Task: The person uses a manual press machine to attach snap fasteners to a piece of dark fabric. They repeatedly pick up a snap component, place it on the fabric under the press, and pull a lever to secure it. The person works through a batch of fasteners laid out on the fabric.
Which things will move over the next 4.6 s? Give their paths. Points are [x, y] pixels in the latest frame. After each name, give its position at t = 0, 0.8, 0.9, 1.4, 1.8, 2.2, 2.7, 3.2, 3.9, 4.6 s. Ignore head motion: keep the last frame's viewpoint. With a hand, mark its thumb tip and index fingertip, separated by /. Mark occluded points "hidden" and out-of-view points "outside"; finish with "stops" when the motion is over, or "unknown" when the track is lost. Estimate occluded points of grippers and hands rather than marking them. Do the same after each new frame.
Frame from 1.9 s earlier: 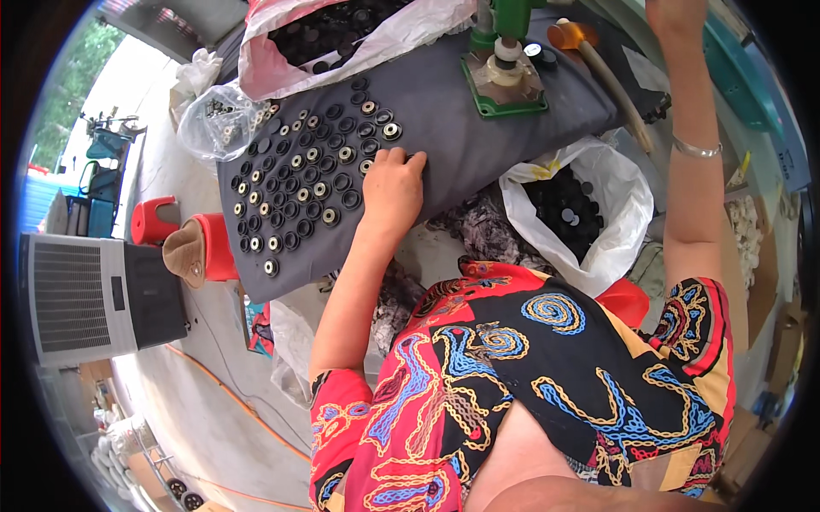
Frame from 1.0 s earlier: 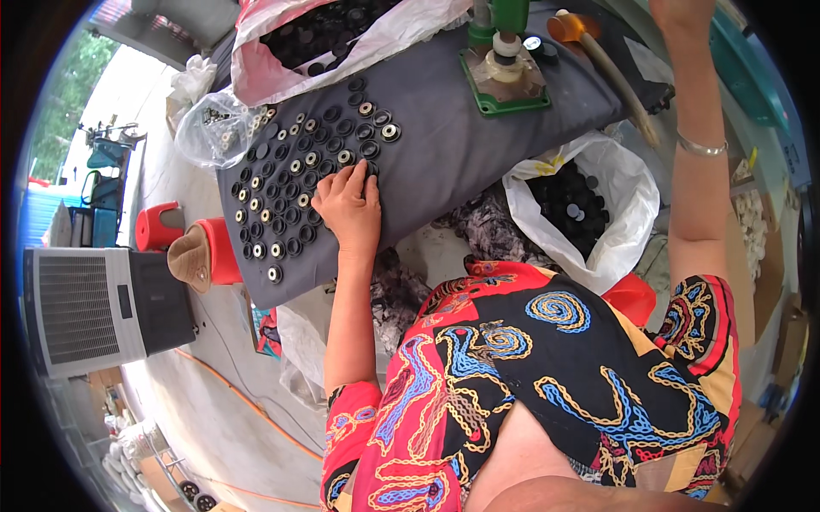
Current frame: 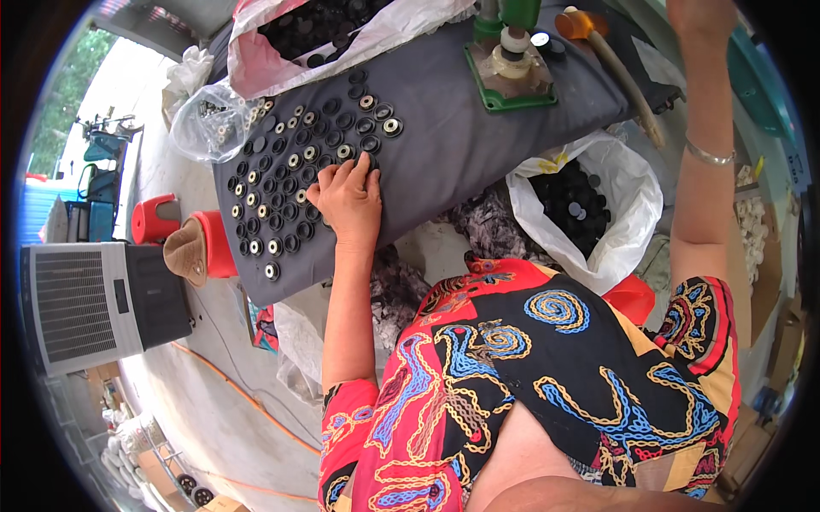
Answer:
press lever with red grip: hidden outside outside [601, 35] outside hidden hidden hidden hidden outside
black fastener with metal center: [372, 164] [498, 60] [497, 60] hidden hidden hidden hidden hidden hidden hidden
black fastener with metal center: [391, 127] [391, 127] [391, 127] [391, 127] [391, 127] [391, 127] [391, 127] [390, 126] [425, 116] [497, 58]
left hand: [372, 175]/[364, 157] [507, 66]/[485, 32] [509, 65]/[482, 30] [456, 95]/[447, 68] [393, 171]/[388, 152] [396, 172]/[396, 149] [396, 166]/[389, 152] [392, 132]/[381, 119] [428, 123]/[416, 100] [508, 64]/[479, 31]

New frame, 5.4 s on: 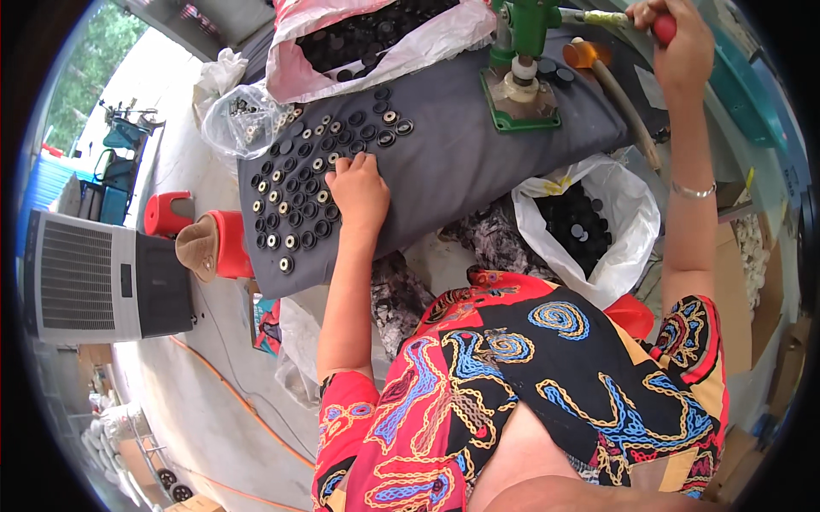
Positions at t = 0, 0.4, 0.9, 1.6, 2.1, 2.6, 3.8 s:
black fastener with metal center: hidden [391, 165] [424, 161] stops
left hand: [371, 173]/[372, 161] [390, 176]/[393, 159] [368, 212]/[373, 195] [401, 186]/[407, 166] [390, 176]/[386, 155] [397, 183]/[397, 163] [425, 172]/[422, 152]
right hand: outside/[659, 11] outside outside outside outside outside outside

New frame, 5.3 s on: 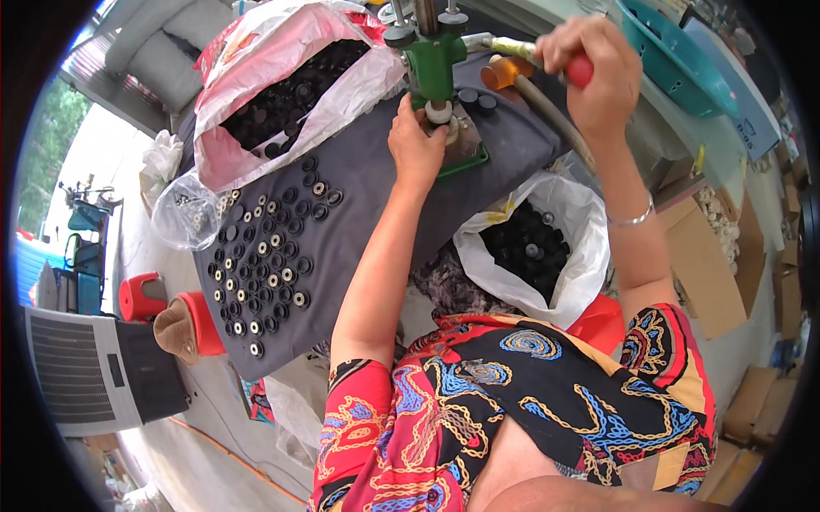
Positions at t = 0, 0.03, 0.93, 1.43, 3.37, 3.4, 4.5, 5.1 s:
press lever with red grip: [514, 47] [514, 54] [508, 24] [510, 23] [505, 37] [509, 35] [516, 57] [517, 36]
black fastener with metal center: [319, 188] [319, 188] [319, 188] [319, 188] [333, 182] [342, 182] [433, 127] hidden
left hand: [443, 129]/[411, 96] [443, 131]/[410, 98] [363, 211]/[363, 196] [373, 206]/[370, 189] [342, 188]/[334, 175] [349, 187]/[341, 174] [446, 131]/[410, 98] [310, 291]/[301, 277]
right hand: [587, 32]/[570, 56] [586, 48]/[570, 72] outside outside outside/[568, 2] outside/[568, 1] [590, 72]/[570, 93] outside/[577, 14]

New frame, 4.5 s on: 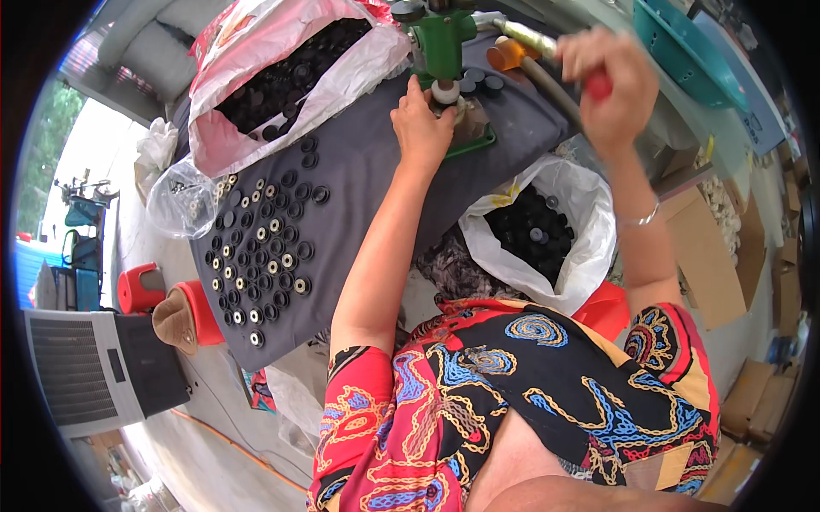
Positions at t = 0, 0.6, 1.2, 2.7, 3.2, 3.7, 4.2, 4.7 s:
press lever with red grip: [530, 37] [529, 16] [525, 13] hidden hidden [520, 7] [524, 66] [533, 26]
black fastener with metal center: [300, 285] [300, 285] [300, 285] [349, 237] [358, 217] [438, 108] hidden hidden
left hand: [450, 112]/[414, 78] [311, 277]/[302, 263] [332, 247]/[330, 225] [350, 240]/[345, 224] [363, 220]/[352, 203] [448, 114]/[420, 82] [452, 113]/[413, 77] [290, 270]/[278, 257]
right hand: [606, 56]/[585, 76] outside outside outside outside outside [589, 107]/[573, 116] [601, 14]/[589, 19]

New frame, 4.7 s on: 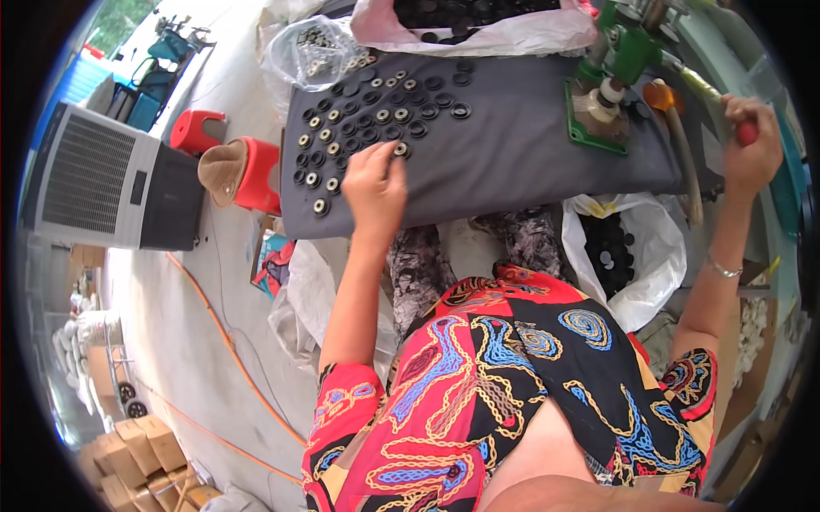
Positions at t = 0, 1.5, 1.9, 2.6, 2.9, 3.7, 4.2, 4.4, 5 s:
press lever with red grip: [700, 84] [703, 67] [704, 72] [716, 68] [724, 72] [726, 66] [723, 61] [720, 60] [703, 52]
left hand: [395, 160]/[392, 142] [362, 212]/[352, 199] [331, 216]/[318, 202] [346, 206]/[333, 193] [350, 204]/[336, 191] [350, 204]/[337, 190] [353, 201]/[338, 191] [355, 204]/[346, 194] [329, 207]/[317, 196]

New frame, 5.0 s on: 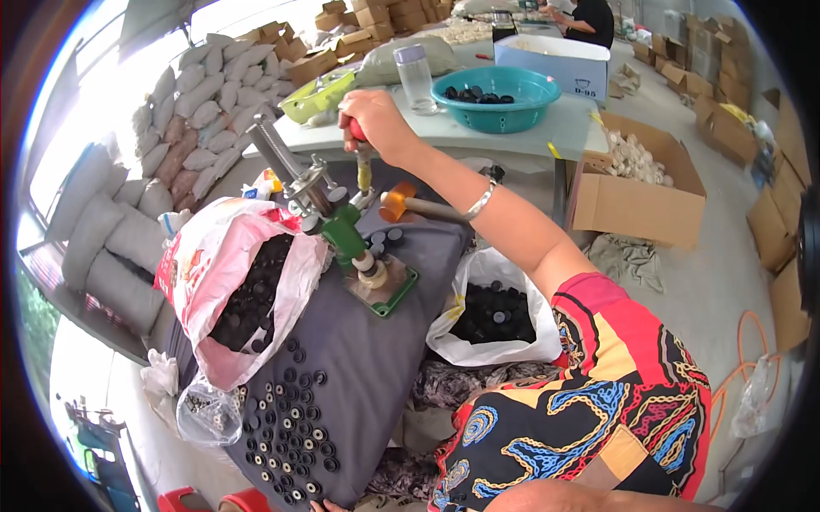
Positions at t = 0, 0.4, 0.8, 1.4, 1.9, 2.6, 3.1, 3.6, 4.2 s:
press lever with red grip: [364, 169] [370, 161] [362, 168] [375, 184] [397, 214] [389, 180] [387, 186] [408, 176] [394, 152]
black fastener with metal center: hidden hidden [364, 293] [365, 275] hidden hidden hidden hidden hidden
left hand: [327, 501]/[313, 502] [315, 471]/[292, 472] [373, 299]/[341, 286] [378, 272]/[342, 263] [365, 333]/[349, 321] [325, 484]/[309, 478] [341, 462]/[329, 457] [346, 459]/[336, 456] [346, 449]/[338, 451]
right hand: [344, 107]/[343, 124] [343, 106]/[343, 119] [342, 90]/[343, 116] [386, 121]/[385, 142] [442, 211]/[442, 224] [425, 150]/[420, 156] [398, 161]/[399, 176] [435, 143]/[438, 155] [417, 102]/[422, 113]

